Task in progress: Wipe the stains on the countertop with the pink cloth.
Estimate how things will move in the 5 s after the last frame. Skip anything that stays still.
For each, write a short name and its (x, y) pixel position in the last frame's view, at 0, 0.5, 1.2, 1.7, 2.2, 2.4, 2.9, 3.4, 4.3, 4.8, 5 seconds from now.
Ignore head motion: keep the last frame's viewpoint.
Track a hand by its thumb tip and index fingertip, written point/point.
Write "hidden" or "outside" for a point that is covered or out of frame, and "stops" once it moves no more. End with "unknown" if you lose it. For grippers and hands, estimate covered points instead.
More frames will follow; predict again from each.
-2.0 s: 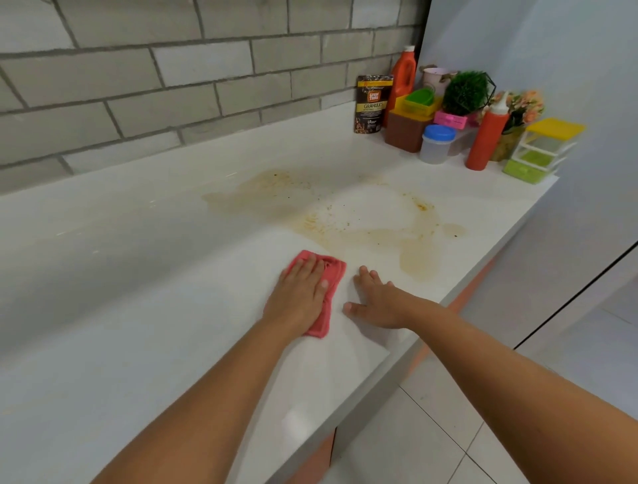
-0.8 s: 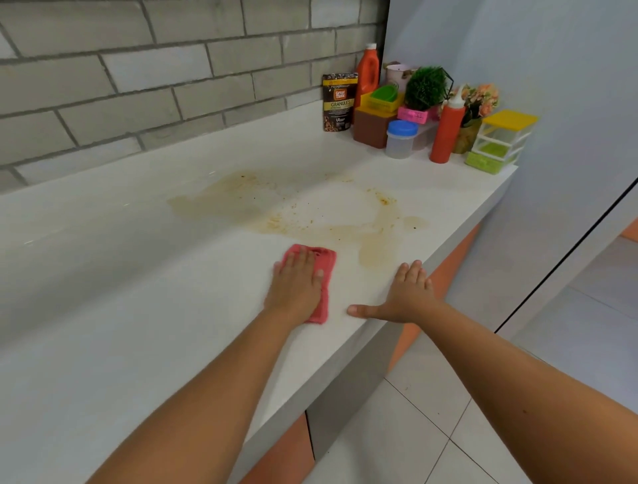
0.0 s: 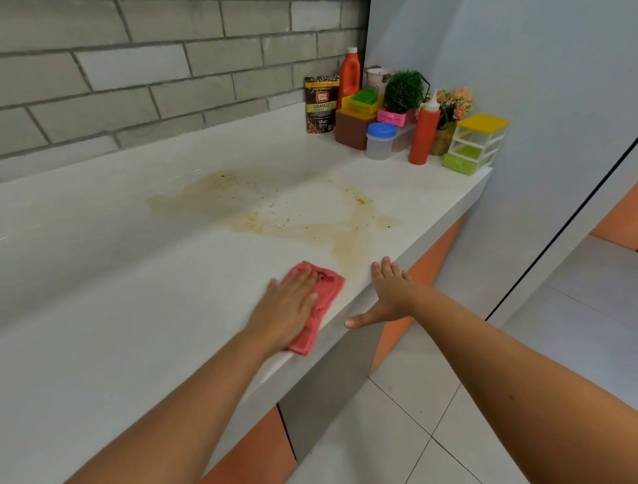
pink cloth: (315, 303) (340, 280) (379, 239) (375, 245) (350, 256) (336, 236) (339, 245) (368, 265) (386, 232) (384, 226) (379, 250)
left hand: (312, 288)/(312, 263) (340, 256)/(334, 249) (275, 258)/(256, 242) (274, 259)/(253, 243) (273, 257)/(251, 242) (272, 256)/(250, 241) (241, 250)/(228, 237) (272, 245)/(265, 235) (330, 237)/(307, 232) stops
right hand: (344, 324)/(375, 258) (374, 300)/(376, 260) (355, 236)/(358, 223) (362, 238)/(358, 226) (339, 249)/(332, 229) (314, 231)/(318, 213) (320, 237)/(323, 222) (358, 263)/(340, 249) (373, 226)/(357, 211) (364, 225)/(356, 205) (369, 249)/(349, 233)

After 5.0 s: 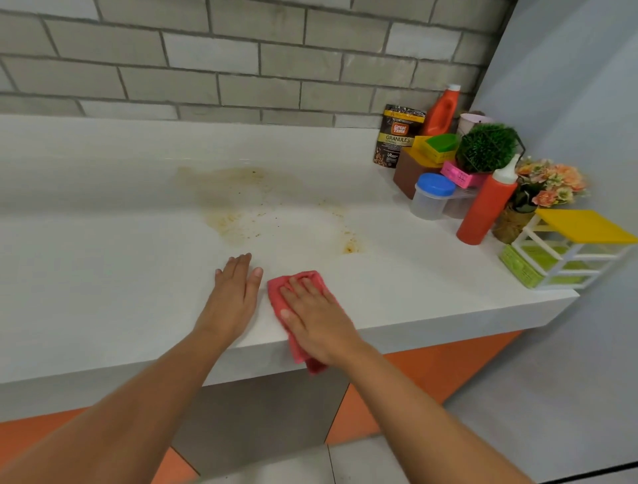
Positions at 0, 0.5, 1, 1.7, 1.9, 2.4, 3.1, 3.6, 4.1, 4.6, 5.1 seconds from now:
pink cloth: (302, 314) (314, 266) (374, 244) (359, 253) (268, 285) (293, 257) (312, 253) (356, 217) (350, 234) (428, 304) (397, 294)
left hand: (256, 270)/(247, 252) (255, 268)/(247, 249) (244, 263)/(237, 247) (204, 256)/(189, 246) (192, 258)/(178, 247) (184, 256)/(178, 248) (212, 248)/(194, 242) (203, 204)/(191, 205) (219, 204)/(205, 199) (309, 225)/(295, 217) (313, 226)/(299, 219)
right hand: (283, 306)/(283, 276) (296, 256)/(307, 236) (350, 235)/(372, 222) (345, 245)/(351, 227) (251, 285)/(247, 250) (275, 257)/(280, 230) (297, 244)/(303, 223) (348, 208)/(359, 197) (342, 228)/(344, 208) (422, 295)/(405, 278) (390, 284)/(385, 257)

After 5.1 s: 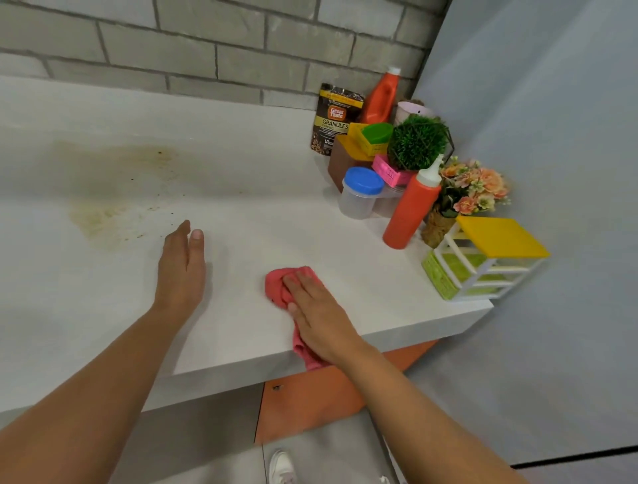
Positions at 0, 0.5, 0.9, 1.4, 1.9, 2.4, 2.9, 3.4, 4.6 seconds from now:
pink cloth: (298, 311) (248, 292) (288, 226) (265, 213) (232, 218) (236, 199) (97, 327) (199, 289) (220, 234)
left hand: (196, 230)/(187, 218) (185, 228)/(179, 216) (94, 206)/(91, 196) (34, 185)/(45, 187) (43, 186)/(58, 193) (29, 184)/(35, 187) outside outside (14, 203)/(15, 200)
right hand: (290, 301)/(289, 267) (238, 278)/(238, 251) (280, 212)/(287, 195) (258, 202)/(258, 194) (222, 204)/(215, 192) (227, 185)/(229, 179) (56, 348)/(56, 284) (183, 275)/(197, 245) (210, 221)/(201, 206)

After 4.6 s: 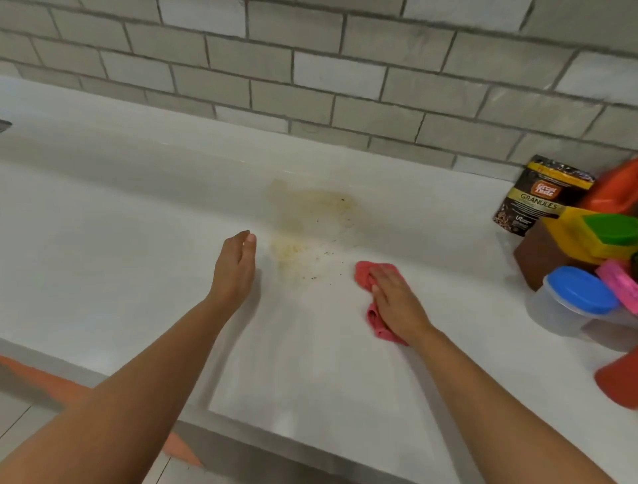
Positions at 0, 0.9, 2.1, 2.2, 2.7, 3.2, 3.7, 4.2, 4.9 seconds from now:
pink cloth: (381, 297) (322, 308) (384, 241) (406, 242) (373, 207) (379, 207) (365, 230) (354, 245) (357, 237)
left hand: (250, 235)/(249, 229) (259, 209)/(266, 213) stops
right hand: (376, 283)/(371, 264) (316, 298)/(301, 277) (381, 229)/(374, 216) (404, 228)/(400, 216) (369, 195)/(367, 190) (378, 195)/(375, 189) (361, 217)/(350, 214) (346, 233)/(331, 230) (344, 227)/(338, 221)

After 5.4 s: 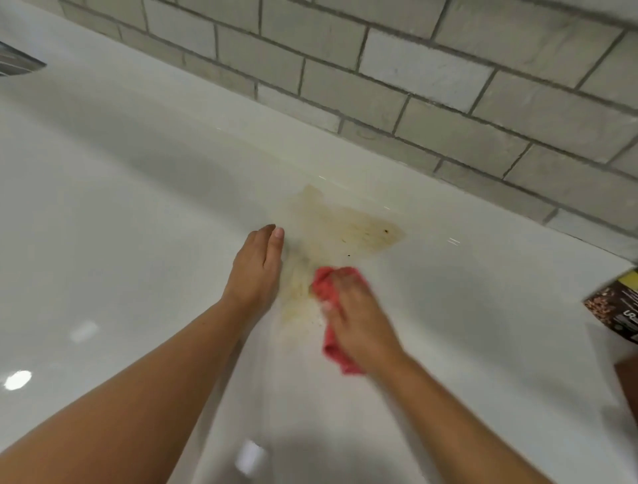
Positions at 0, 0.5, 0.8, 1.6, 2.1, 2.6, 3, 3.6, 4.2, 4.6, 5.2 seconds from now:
pink cloth: (337, 315) (357, 306) (304, 363) (401, 319) (342, 350) (251, 320) (362, 272) (412, 253) (397, 247) (397, 252) (411, 253)
left hand: (275, 227)/(282, 230) (202, 226)/(224, 228) (203, 241)/(220, 238) (209, 243)/(227, 240) (207, 242)/(226, 238) (180, 217)/(215, 222) (218, 188)/(240, 193) (267, 183)/(277, 188) stops
right hand: (325, 299)/(326, 271) (357, 286)/(362, 277) (290, 338)/(292, 310) (397, 295)/(409, 283) (340, 319)/(352, 299) (230, 299)/(255, 274) (360, 248)/(372, 238) (415, 237)/(422, 231) (397, 227)/(400, 216) (394, 233)/(397, 223) (411, 236)/(411, 229)

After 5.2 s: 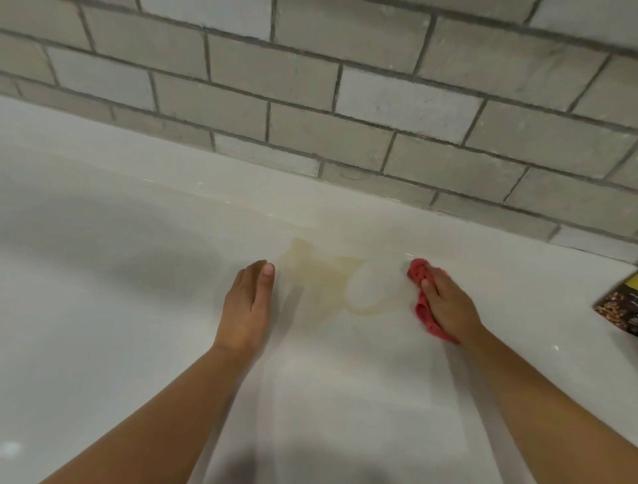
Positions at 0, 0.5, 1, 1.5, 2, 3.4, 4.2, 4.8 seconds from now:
pink cloth: (428, 298) (344, 355) (379, 267) (320, 348) outside outside outside (390, 392)
left hand: (266, 262)/(272, 261) (265, 263)/(271, 258) (264, 262)/(270, 256) (221, 270)/(231, 253) outside outside outside (78, 343)/(134, 336)
right hand: (425, 280)/(420, 269) (328, 337)/(322, 303) (376, 254)/(374, 244) (304, 327)/(300, 295) outside/(85, 473) outside outside/(212, 424) (392, 371)/(399, 341)

